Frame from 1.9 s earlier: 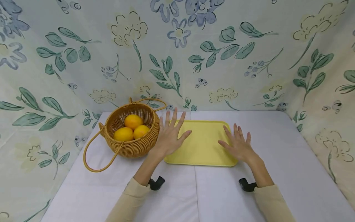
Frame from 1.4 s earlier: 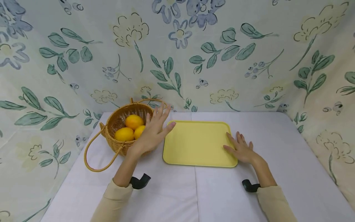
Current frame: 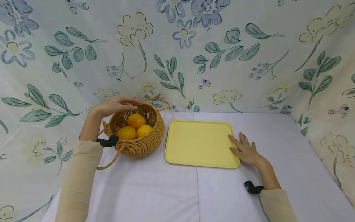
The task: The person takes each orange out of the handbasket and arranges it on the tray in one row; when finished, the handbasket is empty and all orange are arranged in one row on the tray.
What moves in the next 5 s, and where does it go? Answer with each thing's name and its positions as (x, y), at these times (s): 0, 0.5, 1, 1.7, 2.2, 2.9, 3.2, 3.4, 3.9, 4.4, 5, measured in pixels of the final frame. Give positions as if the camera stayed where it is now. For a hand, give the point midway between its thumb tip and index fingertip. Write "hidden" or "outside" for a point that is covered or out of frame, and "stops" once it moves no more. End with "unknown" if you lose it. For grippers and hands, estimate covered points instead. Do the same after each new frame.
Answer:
round orange: (136, 121) (136, 121) (136, 121) (139, 123) (142, 124) (143, 124) (143, 124) (144, 124) (145, 123) stops
left hand: (141, 106) (142, 110) (141, 114) (145, 119) (147, 119) (148, 121) stops

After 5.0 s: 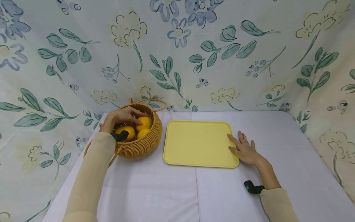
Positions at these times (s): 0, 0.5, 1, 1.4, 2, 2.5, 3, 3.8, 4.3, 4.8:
round orange: (144, 124) (142, 125) (140, 121) (136, 114) (151, 111) (171, 115) (179, 118) (183, 123) (182, 127) (182, 128)
left hand: (147, 120) (147, 121) (146, 116) (138, 109) (152, 106) (175, 110) (183, 114) (187, 118) (185, 122) (188, 125)

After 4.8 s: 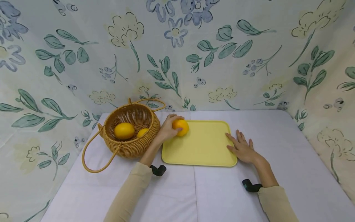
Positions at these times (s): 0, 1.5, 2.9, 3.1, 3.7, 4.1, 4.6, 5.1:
round orange: (180, 128) (177, 124) (175, 123) stops
left hand: (186, 124) (182, 121) (181, 119) (181, 118) (179, 118) (177, 117) (180, 120) (183, 122)

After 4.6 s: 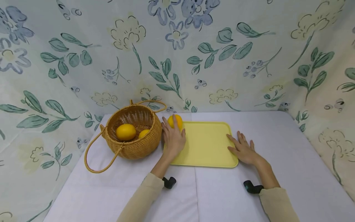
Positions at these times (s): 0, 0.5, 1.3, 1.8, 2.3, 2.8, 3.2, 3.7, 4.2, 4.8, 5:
oval yellowish orange: (126, 132) (126, 132) (126, 132) (126, 132) (126, 132) (126, 132) (126, 132) (127, 132) (127, 132) (135, 127) (135, 127)
left hand: (181, 121) (184, 123) (147, 106) (137, 117) (138, 120) (138, 121) (140, 122) (136, 128) (135, 131) (143, 124) (143, 124)

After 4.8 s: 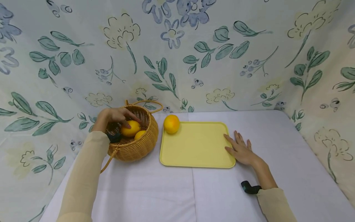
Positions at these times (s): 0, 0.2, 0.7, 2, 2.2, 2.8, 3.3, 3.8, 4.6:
oval yellowish orange: (130, 128) (130, 128) (131, 128) (129, 115) (133, 108) (150, 108) (176, 115) (191, 119) (193, 124)
left hand: (138, 125) (138, 125) (139, 125) (135, 110) (137, 103) (151, 100) (179, 107) (195, 112) (197, 118)

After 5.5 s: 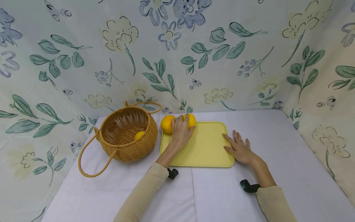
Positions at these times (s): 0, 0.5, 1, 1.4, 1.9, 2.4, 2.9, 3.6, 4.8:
left hand: (195, 120) (191, 120) (192, 121) (190, 120) (190, 121) (190, 121) (189, 120) (159, 101) (141, 131)

